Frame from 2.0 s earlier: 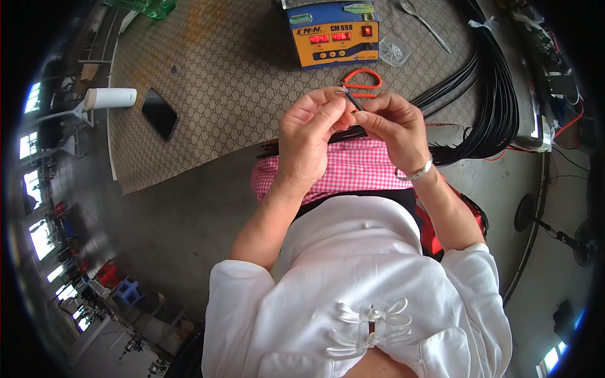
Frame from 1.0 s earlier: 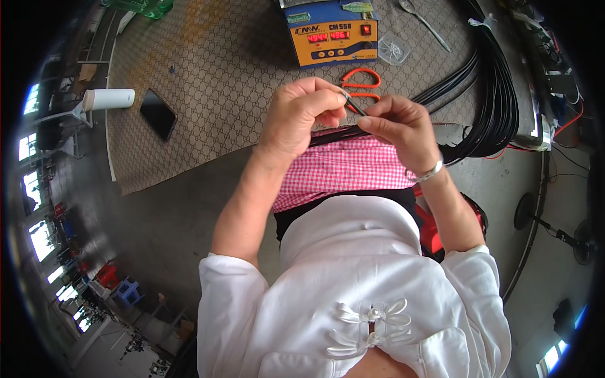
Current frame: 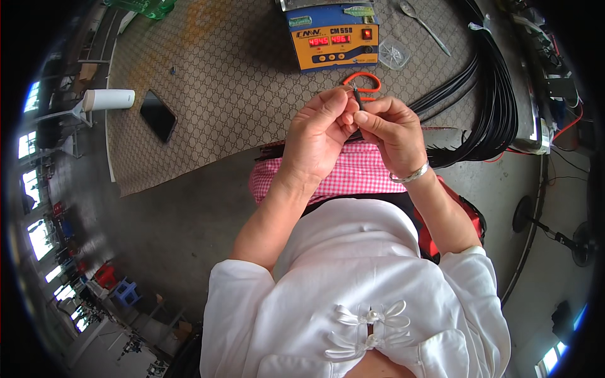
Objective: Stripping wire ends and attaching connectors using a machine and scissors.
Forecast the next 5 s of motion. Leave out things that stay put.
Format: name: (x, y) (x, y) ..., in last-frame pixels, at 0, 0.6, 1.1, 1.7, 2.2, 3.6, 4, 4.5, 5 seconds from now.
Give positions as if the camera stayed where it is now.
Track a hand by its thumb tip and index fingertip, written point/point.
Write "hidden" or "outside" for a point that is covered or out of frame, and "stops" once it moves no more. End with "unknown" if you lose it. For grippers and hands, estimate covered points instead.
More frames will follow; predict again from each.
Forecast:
black cable: (358, 100) (357, 101) (357, 109) (357, 121) (358, 117) (355, 120) (355, 122) (358, 116) (366, 106)
left hand: (335, 92)/(347, 91) (338, 98)/(346, 92) (320, 86)/(344, 92) (335, 102)/(345, 110) (335, 107)/(346, 104) (330, 97)/(342, 109) (338, 102)/(348, 114) (329, 98)/(348, 105) (333, 98)/(349, 96)
right hand: (362, 114)/(369, 110) (361, 115)/(364, 115) (369, 116)/(366, 118) (370, 124)/(368, 127) (372, 121)/(368, 126) (371, 124)/(365, 128) (373, 122)/(366, 129) (374, 120)/(369, 124) (378, 110)/(373, 114)

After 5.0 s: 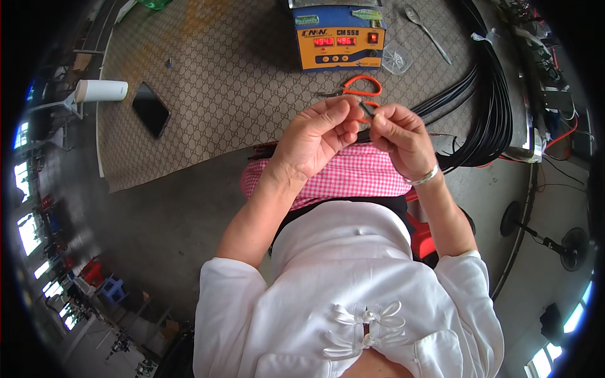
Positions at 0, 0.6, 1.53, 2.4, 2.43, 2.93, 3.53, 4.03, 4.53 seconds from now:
black cable: (369, 111) (412, 62) (414, 60) outside outside outside outside outside outside
left hand: (338, 101)/(353, 99) (325, 118)/(331, 116) (324, 122)/(329, 120) (319, 121)/(325, 121) stops
right hand: (381, 115)/(376, 118) (420, 60)/(422, 59) (420, 61)/(421, 60) outside outside outside outside outside outside

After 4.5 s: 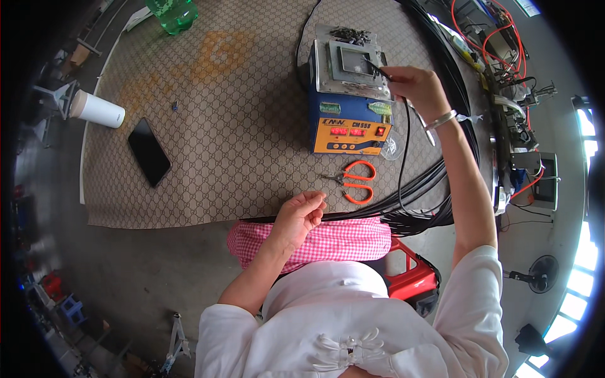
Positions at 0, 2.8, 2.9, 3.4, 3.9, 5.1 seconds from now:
black cable: (382, 73) (377, 67) (380, 66) (379, 67) (375, 68) (376, 142)
right hand: (392, 85)/(383, 73) (386, 64)/(385, 62) (390, 66)/(387, 62) (389, 65)/(387, 61) (385, 65)/(381, 61) (389, 151)/(381, 147)

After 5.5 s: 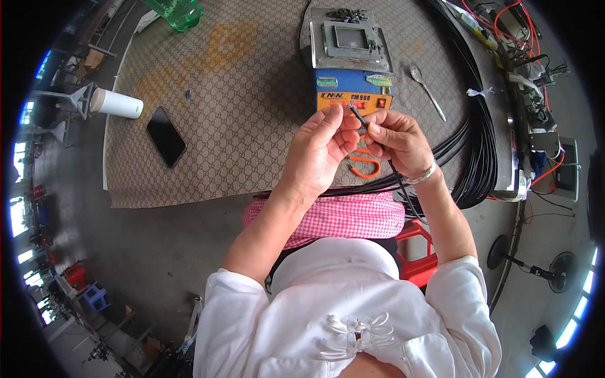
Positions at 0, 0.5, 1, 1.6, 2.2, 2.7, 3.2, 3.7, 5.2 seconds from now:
black cable: (360, 118) (362, 120) (369, 133) (376, 146) (381, 111) (376, 49) (371, 48) (370, 50) (388, 149)
left hand: (332, 105)/(349, 111) (339, 113)/(349, 113) (362, 131)/(366, 123) (371, 142)/(366, 121) (359, 138)/(356, 125) (342, 145)/(341, 135) (338, 144)/(337, 135) (338, 143)/(338, 135) (370, 128)/(389, 131)
right hand: (374, 124)/(367, 123) (374, 129)/(370, 124) (373, 143)/(377, 134) (380, 154)/(384, 146) (391, 119)/(388, 113) (382, 50)/(381, 48) (376, 48)/(378, 45) (379, 54)/(377, 51) (393, 159)/(393, 149)

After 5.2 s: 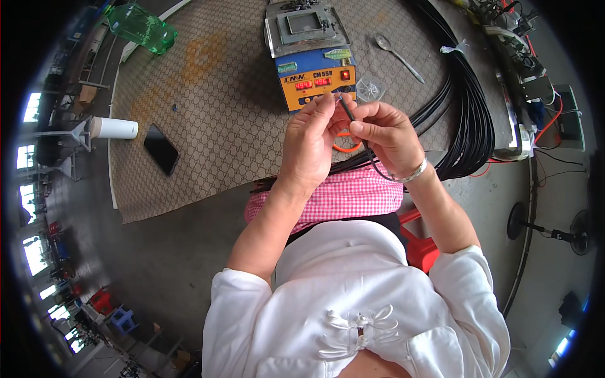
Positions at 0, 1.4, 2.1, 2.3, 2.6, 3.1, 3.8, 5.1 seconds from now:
black cable: (350, 113) (312, 179) (314, 182) (313, 182) (318, 181) (326, 176) (347, 163) hidden
orange-handled scissors: (345, 138) (358, 136) (360, 143) (357, 140) (339, 136) (342, 127) stops
metal spoon: (398, 55) (398, 55) (398, 55) (398, 55) (398, 55) (398, 55) (398, 55) (398, 43)
left hand: (323, 96)/(345, 95) (316, 139)/(324, 131) (316, 138)/(326, 134) (315, 137)/(325, 132) (320, 138)/(326, 130) (329, 139)/(329, 131) (342, 132)/(341, 125) (337, 185)/(336, 174)
right hand: (359, 123)/(357, 114) (353, 133)/(336, 132) (349, 151)/(337, 143) (345, 149)/(337, 142) (341, 135)/(333, 118) (346, 129)/(340, 130) (347, 176)/(343, 145) (407, 54)/(407, 51)

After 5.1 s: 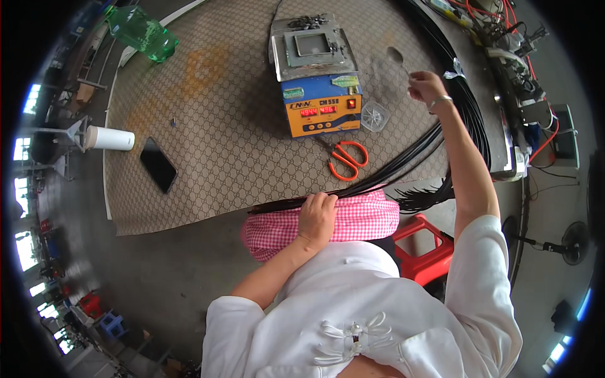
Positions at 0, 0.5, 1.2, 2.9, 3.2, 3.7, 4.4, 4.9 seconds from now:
metal spoon: (403, 66) (344, 37) (346, 38) (389, 85) stops
black cable: hidden hidden hidden (347, 201) (316, 207) (313, 219) (338, 185) (336, 173)
left hand: (335, 209)/(335, 199) (339, 210)/(336, 199) (334, 213)/(331, 200) (277, 216)/(276, 212) (299, 213)/(303, 206) (286, 226)/(285, 225) (313, 176)/(314, 165) (311, 157)/(317, 159)
right hand: (410, 78)/(410, 74) (363, 34)/(350, 34) (377, 29)/(365, 31) (374, 210)/(372, 198) (329, 220)/(327, 207) (343, 224)/(343, 217) (353, 198)/(353, 200) (350, 182)/(347, 187)

